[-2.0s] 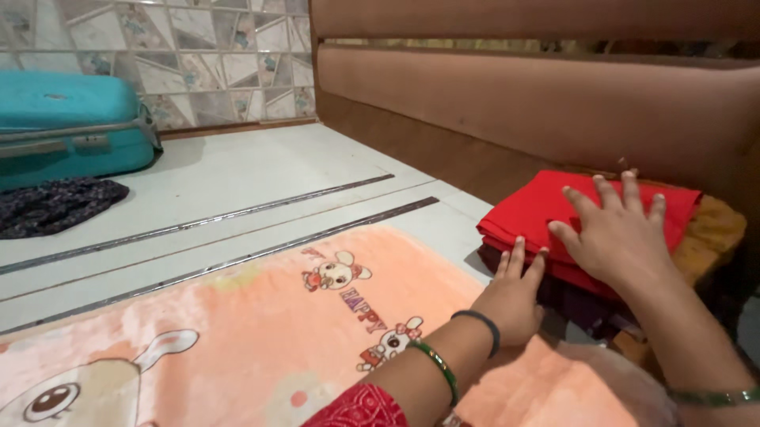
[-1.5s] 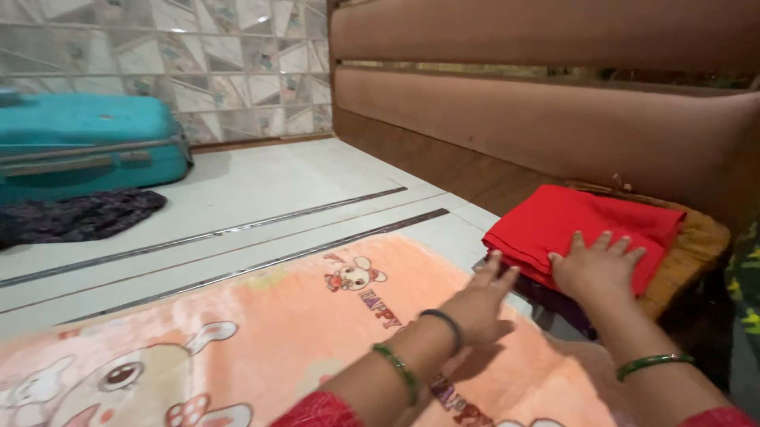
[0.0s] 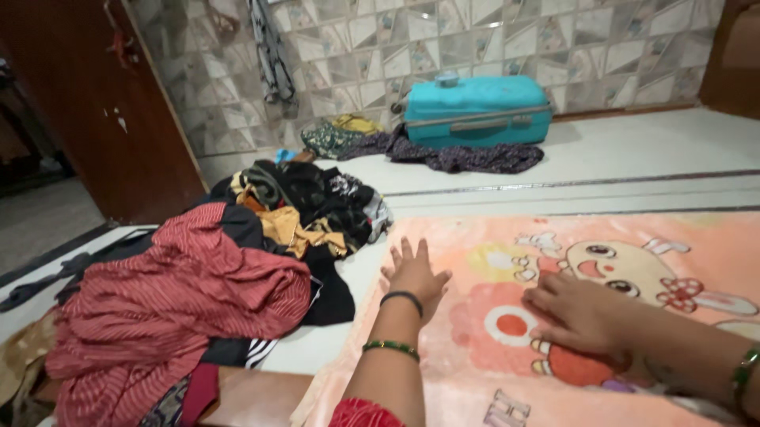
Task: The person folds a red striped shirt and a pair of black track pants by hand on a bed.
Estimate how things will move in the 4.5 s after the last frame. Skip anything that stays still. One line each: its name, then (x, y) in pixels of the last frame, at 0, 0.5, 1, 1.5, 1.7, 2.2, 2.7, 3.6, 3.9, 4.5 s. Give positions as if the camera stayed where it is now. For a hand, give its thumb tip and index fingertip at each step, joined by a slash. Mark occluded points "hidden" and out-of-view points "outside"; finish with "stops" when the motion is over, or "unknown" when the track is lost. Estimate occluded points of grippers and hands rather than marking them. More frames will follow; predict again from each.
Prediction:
red striped garment: (172, 302) (172, 302) (172, 302) (172, 302) (172, 302) (172, 302) (185, 276) (347, 278) (382, 287) (378, 292)
left hand: (449, 275)/(421, 239) (456, 283)/(432, 240) (450, 291)/(427, 256) (459, 279)/(439, 230) (450, 272)/(424, 226) (389, 272)/(363, 233) (324, 224)/(330, 215) (327, 275)/(285, 268) (365, 271)/(352, 270) (380, 255)/(367, 262)
right hand: (541, 336)/(527, 300) (577, 334)/(548, 298) (616, 345)/(578, 316) (589, 335)/(564, 313) (597, 343)/(570, 317) (534, 309)/(535, 303) (412, 280)/(387, 245) (495, 185)/(506, 178) (519, 205)/(532, 198) (424, 302)/(386, 262)

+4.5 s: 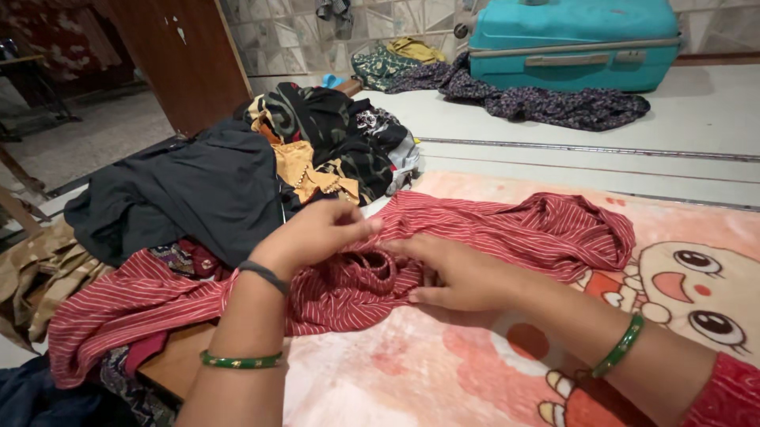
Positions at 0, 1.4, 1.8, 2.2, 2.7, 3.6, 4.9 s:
red striped garment: (368, 270) (494, 231) (538, 238) outside outside outside outside
left hand: (375, 229)/(360, 233) (430, 310)/(435, 226) (437, 240)/(454, 214) (591, 295)/(590, 226) (565, 258)/(579, 240) (687, 209)/(678, 174) outside
right hand: (414, 300)/(378, 241) (584, 111)/(598, 95) (552, 127)/(534, 137) outside outside outside outside

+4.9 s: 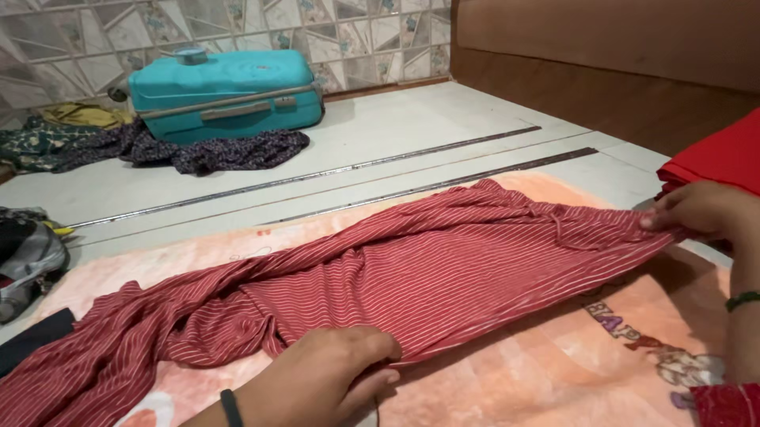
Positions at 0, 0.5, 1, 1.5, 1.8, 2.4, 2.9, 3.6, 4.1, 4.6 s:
red striped garment: (392, 279) (368, 294) (351, 298) (331, 269) (368, 276) (344, 281) (360, 274) (315, 297) (308, 300) (306, 312)
black track pants with white stripes: (33, 338) (33, 338) (33, 338) (33, 338) outside outside outside stops
left hand: (391, 383)/(389, 368) (389, 416)/(402, 384) (125, 409)/(107, 373) (73, 223)/(80, 216) (123, 314)/(101, 273) outside (128, 308)/(118, 309) (10, 392)/outside (25, 347)/(39, 347) outside

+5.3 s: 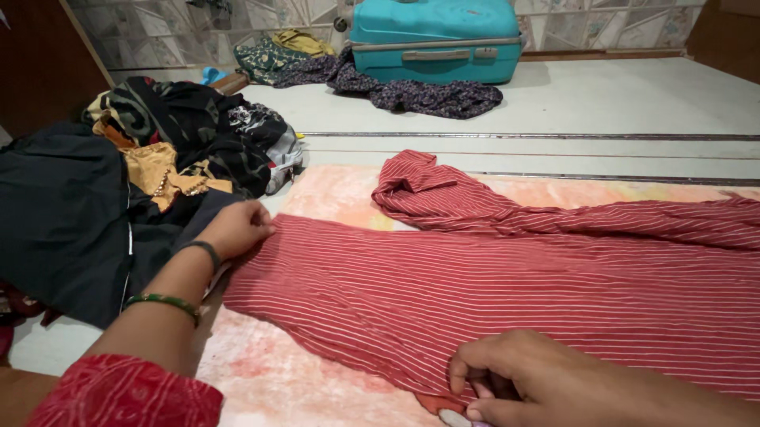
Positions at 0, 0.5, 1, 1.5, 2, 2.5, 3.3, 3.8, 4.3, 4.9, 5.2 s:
red striped garment: (534, 285) (511, 277) (503, 281) (506, 282) (506, 280) (514, 286) (478, 296) (507, 299) (523, 293) (500, 287) (506, 290)
left hand: (276, 224)/(267, 219) (258, 220)/(231, 239) (253, 290)/(248, 281) (246, 265)/(242, 278) (242, 312)/(204, 323) (193, 319)/(183, 318) (278, 257)/(274, 226) (341, 274)/(340, 266) (350, 395)/(358, 382) (349, 404)/(334, 346) (251, 383)/(223, 282)
right hand: (474, 411)/(474, 405) (460, 409)/(455, 391) (455, 404)/(443, 380) (455, 401)/(441, 377) (454, 401)/(445, 380) (435, 406)/(420, 398) (491, 336)/(476, 269) (474, 334)/(462, 271) (469, 420)/(453, 389) (449, 392)/(422, 326) (454, 409)/(419, 317)

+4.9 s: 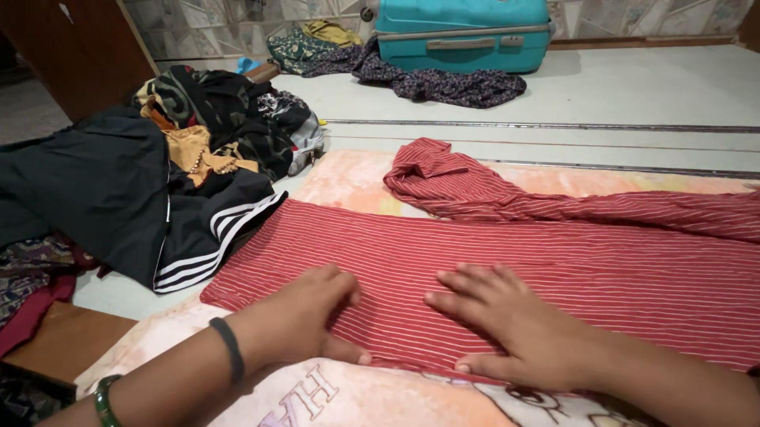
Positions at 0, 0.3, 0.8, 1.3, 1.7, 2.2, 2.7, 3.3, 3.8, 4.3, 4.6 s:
red striped garment: (511, 267) (519, 272) (532, 268) (532, 274) (559, 281) (513, 276) (668, 284) (685, 276) (673, 285) stops
left hand: (363, 362)/(352, 312) (278, 340)/(257, 251) (477, 349)/(482, 265) (286, 314)/(280, 236) (485, 286)/(482, 231) (318, 241)/(310, 207) (427, 222)/(427, 192) (641, 293)/(643, 241) stops
right hand: (454, 359)/(433, 299) (458, 375)/(432, 291) (460, 375)/(444, 289) (459, 374)/(439, 291) (475, 307)/(489, 244) (490, 314)/(502, 247) (480, 305)/(490, 251) (716, 307)/(697, 256) outside outside outside

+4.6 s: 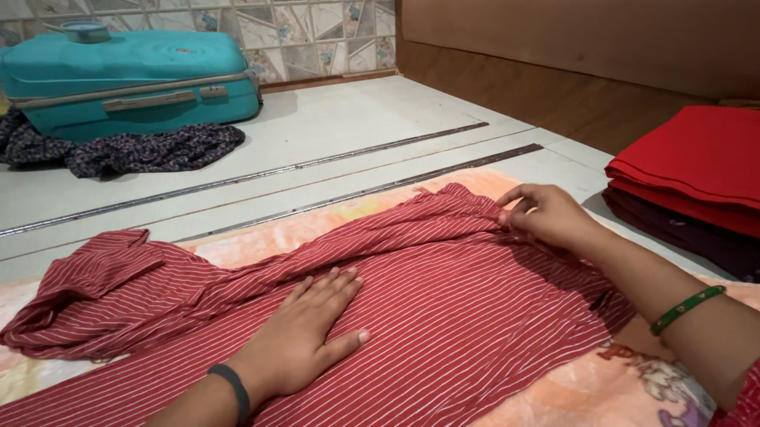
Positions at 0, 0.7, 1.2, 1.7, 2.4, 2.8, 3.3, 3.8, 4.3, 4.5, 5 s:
red striped garment: (392, 302) (390, 302) (392, 306) (394, 301) (390, 290) (391, 292) (390, 294) (369, 297) (389, 293) stops
right hand: (505, 219)/(502, 209) (480, 223)/(478, 211) (423, 254)/(416, 230) (487, 202)/(488, 193) (485, 188)/(492, 178) (413, 219)/(415, 202) (405, 216)/(406, 206) (377, 315)/(369, 265) (479, 215)/(478, 198) (518, 196)/(533, 186) (509, 216)/(534, 216)

